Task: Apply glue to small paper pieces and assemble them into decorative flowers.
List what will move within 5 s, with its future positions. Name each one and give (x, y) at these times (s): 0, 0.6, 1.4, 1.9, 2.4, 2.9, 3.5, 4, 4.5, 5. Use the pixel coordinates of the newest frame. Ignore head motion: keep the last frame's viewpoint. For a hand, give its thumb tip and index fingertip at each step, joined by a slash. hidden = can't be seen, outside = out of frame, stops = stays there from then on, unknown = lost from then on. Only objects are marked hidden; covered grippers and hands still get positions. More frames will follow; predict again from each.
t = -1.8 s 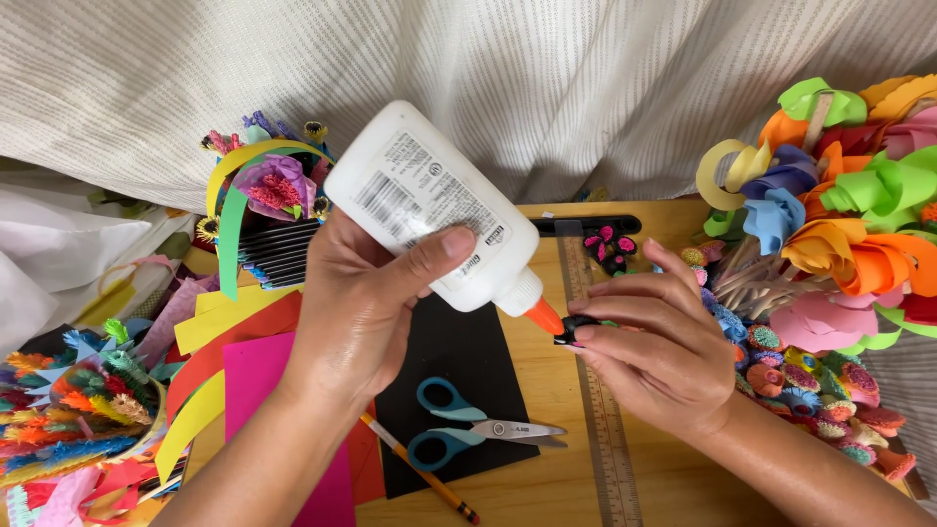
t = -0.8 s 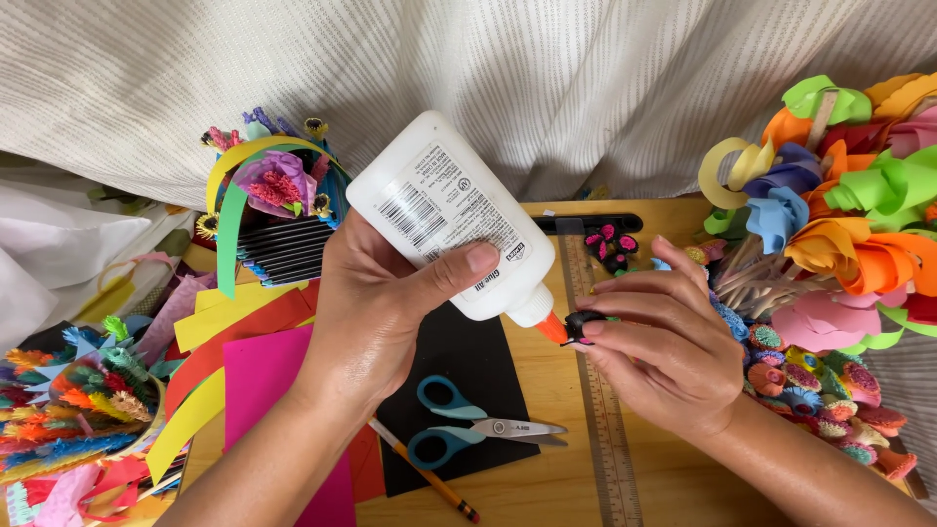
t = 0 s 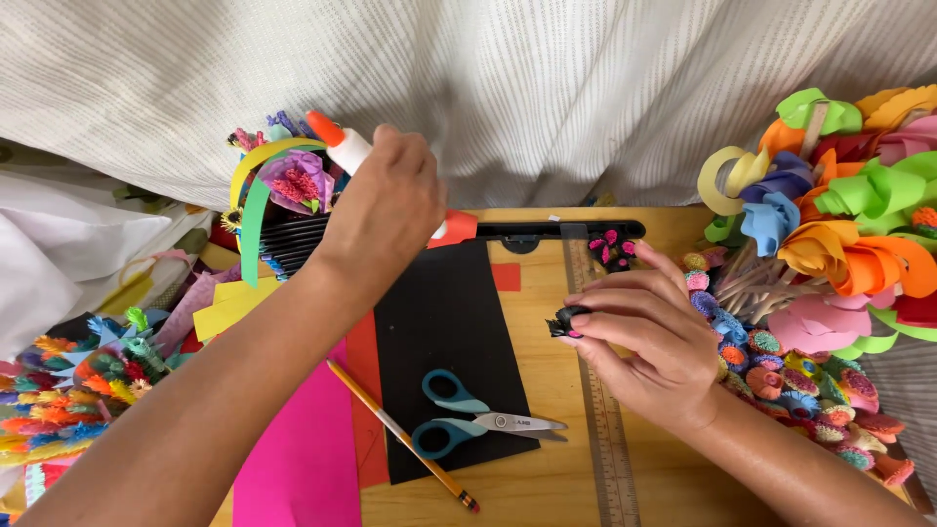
white glue bottle with orange tip: (373, 170) (390, 177) (390, 161) (618, 163) (550, 158) (252, 279) (260, 300) (264, 305) (279, 311) (279, 311)
small black and pink paper coil: (567, 322) (565, 324) (567, 321) (545, 355) (525, 387) (507, 417) (508, 387) (532, 349) (580, 319) (591, 311)
left hand: (406, 198)/(408, 192) (402, 211)/(399, 197) (413, 188)/(418, 165) (601, 191)/(621, 179) (545, 199)/(557, 175) (246, 292)/(264, 275) (267, 313)/(270, 312) (304, 316)/(326, 292) (551, 343)/(578, 301) (571, 309)/(583, 302)
right hand: (571, 325)/(574, 325) (567, 328)/(571, 326) (563, 333)/(570, 328) (506, 438)/(497, 435) (506, 428)/(499, 428) (513, 414)/(510, 407) (510, 400)/(509, 394) (532, 371)/(539, 350) (585, 336)/(591, 309) (598, 324)/(596, 295)

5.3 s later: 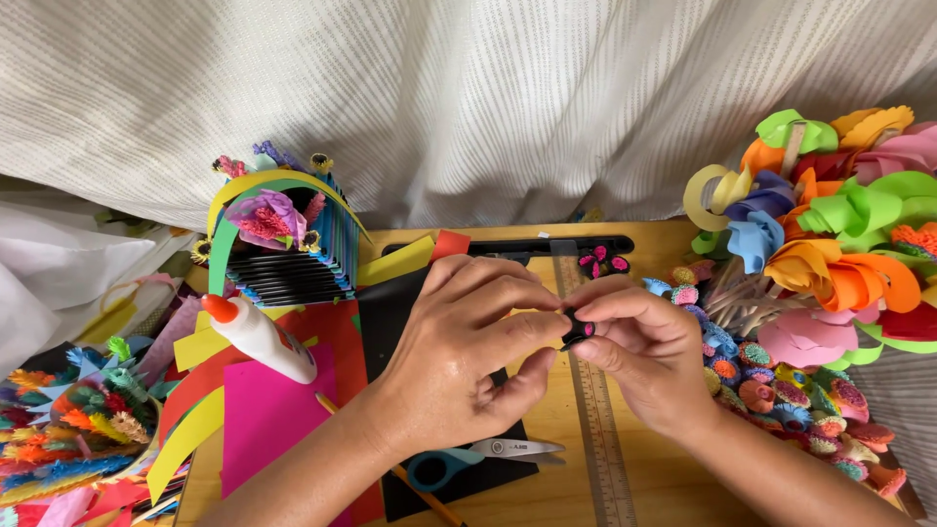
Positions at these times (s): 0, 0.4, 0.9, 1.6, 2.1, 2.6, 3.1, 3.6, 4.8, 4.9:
small black and pink paper coil: (578, 328) (579, 325) (579, 325) (573, 327) (565, 324) (570, 336) (569, 338) (570, 324) (547, 329) (550, 326)
left hand: (552, 340)/(566, 328) (566, 339)/(561, 331) (561, 335)/(560, 336) (554, 330)/(550, 341) (553, 326)/(545, 336) (545, 337)/(550, 335) (549, 334)/(550, 334) (551, 330)/(548, 332) (542, 333)/(533, 304) (535, 315)/(523, 291)
right hand: (579, 348)/(582, 320) (584, 344)/(592, 322) (584, 345)/(590, 321) (571, 350)/(576, 323) (564, 355)/(572, 322) (570, 343)/(573, 324) (573, 347)/(578, 328) (568, 349)/(579, 311) (557, 344)/(546, 323) (558, 336)/(548, 316)

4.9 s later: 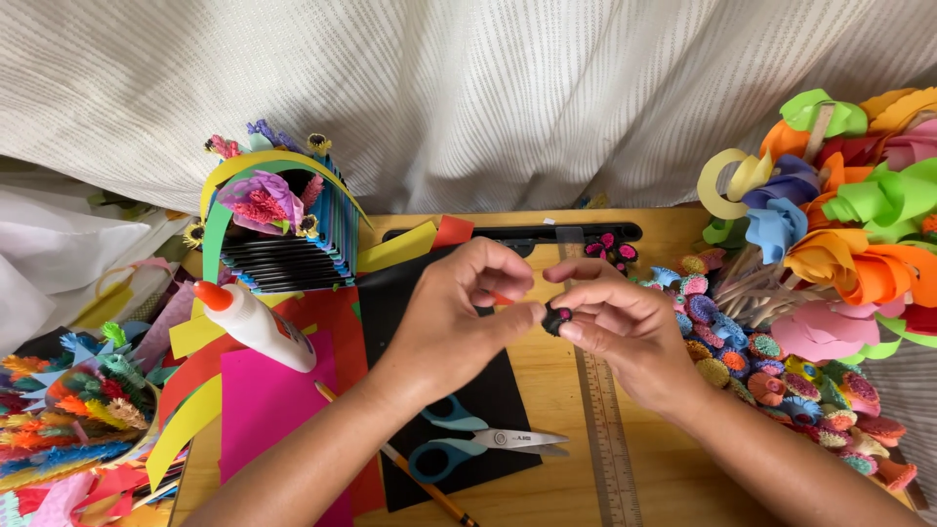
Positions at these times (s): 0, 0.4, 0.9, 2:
small black and pink paper coil: (556, 319) (566, 307) (567, 302) (557, 318)
left hand: (542, 308)/(529, 282) (500, 257)/(512, 271) (548, 310)/(566, 281) (544, 319)/(561, 303)
right hand: (565, 329)/(555, 309) (580, 313)/(573, 294) (583, 309)/(570, 288) (569, 319)/(563, 302)

